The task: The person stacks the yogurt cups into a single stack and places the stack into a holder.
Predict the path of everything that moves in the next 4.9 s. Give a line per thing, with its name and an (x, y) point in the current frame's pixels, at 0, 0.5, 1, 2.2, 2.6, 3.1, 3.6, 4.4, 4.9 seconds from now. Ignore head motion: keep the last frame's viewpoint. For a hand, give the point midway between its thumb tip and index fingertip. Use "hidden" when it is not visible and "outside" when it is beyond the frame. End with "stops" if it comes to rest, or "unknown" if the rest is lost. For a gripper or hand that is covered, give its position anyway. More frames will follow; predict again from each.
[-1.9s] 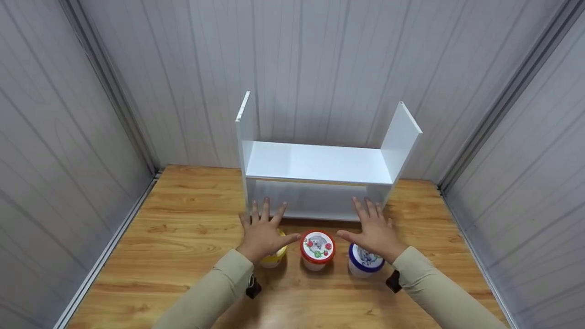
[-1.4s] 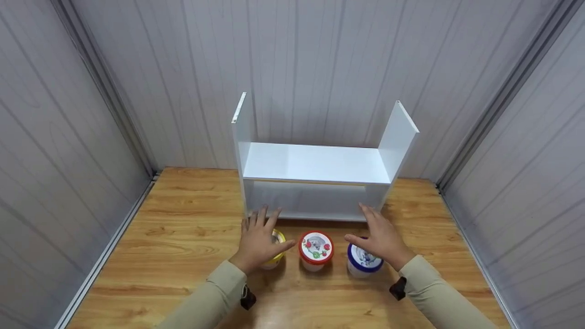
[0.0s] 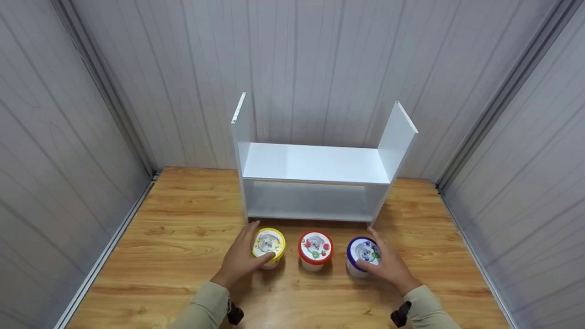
yogurt cup with blue lid: (363, 258) (363, 258) (363, 258) (363, 257) (363, 257) (364, 257) (364, 250) (359, 238) (353, 231)
left hand: (264, 236) (259, 236) (254, 233) stops
right hand: (359, 242) (361, 245) (365, 249) (366, 251) (366, 252) (367, 252) (366, 245) (363, 232) (355, 226)

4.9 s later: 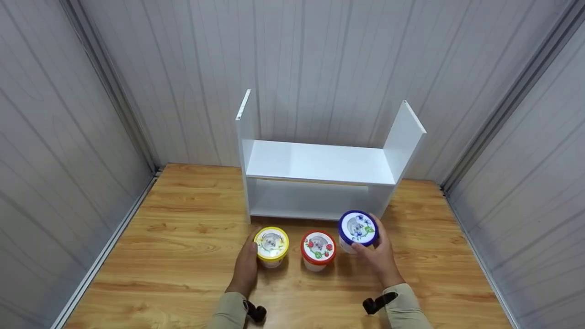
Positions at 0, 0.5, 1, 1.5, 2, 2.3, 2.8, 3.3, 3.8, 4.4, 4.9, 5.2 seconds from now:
yogurt cup with blue lid: (357, 232) (350, 229) (344, 227) (337, 227) (329, 227) (323, 226) (316, 226) (310, 226) (302, 227) (294, 227) (286, 227) (284, 228)
right hand: (359, 226) (352, 223) (345, 221) (338, 219) (331, 220) (326, 219) (318, 219) (312, 218) (303, 219) (296, 219) (289, 221) (286, 221)

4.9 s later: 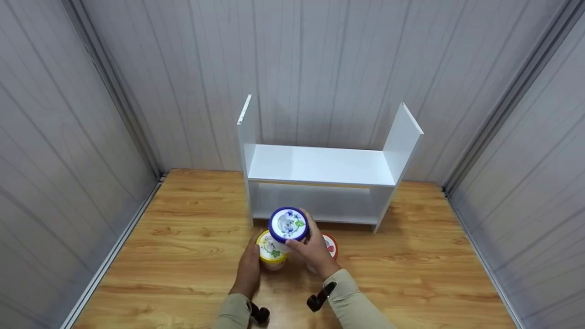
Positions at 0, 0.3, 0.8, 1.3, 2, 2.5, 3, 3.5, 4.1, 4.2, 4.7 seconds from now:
yogurt cup with blue lid: (288, 229) (286, 231) (281, 232) (276, 233) stops
right hand: (290, 222) (288, 223) (283, 224) (278, 225) (276, 226) (274, 225) (275, 226) (284, 224) (315, 224) (318, 225) (326, 232)

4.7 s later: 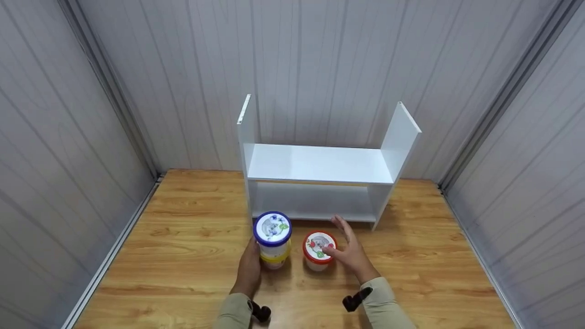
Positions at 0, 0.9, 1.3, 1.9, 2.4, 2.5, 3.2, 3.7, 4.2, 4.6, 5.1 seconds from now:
right hand: (326, 230) (323, 243) (321, 244) (320, 244) (321, 245) (321, 245) (321, 246) (321, 246) (321, 246) (321, 241) (322, 234)

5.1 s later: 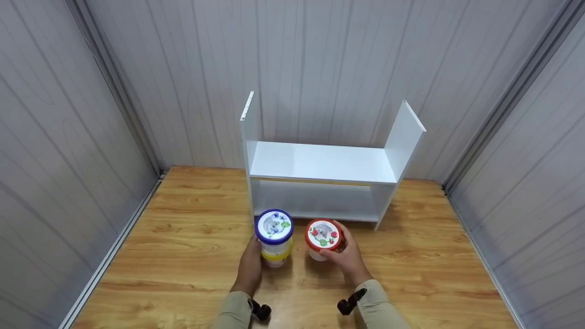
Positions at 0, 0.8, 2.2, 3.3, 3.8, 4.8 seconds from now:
yogurt cup with red lid: (323, 239) (324, 234) (324, 225) (322, 215) (319, 210) (310, 206)
right hand: (324, 233) (326, 228) (326, 218) (324, 208) (321, 202) (312, 196)

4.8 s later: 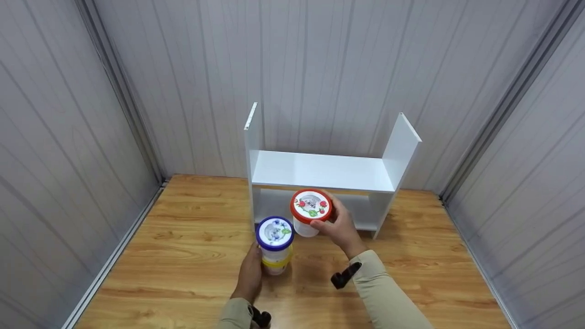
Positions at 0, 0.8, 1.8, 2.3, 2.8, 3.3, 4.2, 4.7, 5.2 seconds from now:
yogurt cup with red lid: (311, 213) (300, 214) (287, 214) (282, 216) (279, 217) stops
right hand: (312, 203) (302, 204) (289, 203) (284, 205) (281, 206) (280, 207) (277, 209) (279, 209) (290, 208)

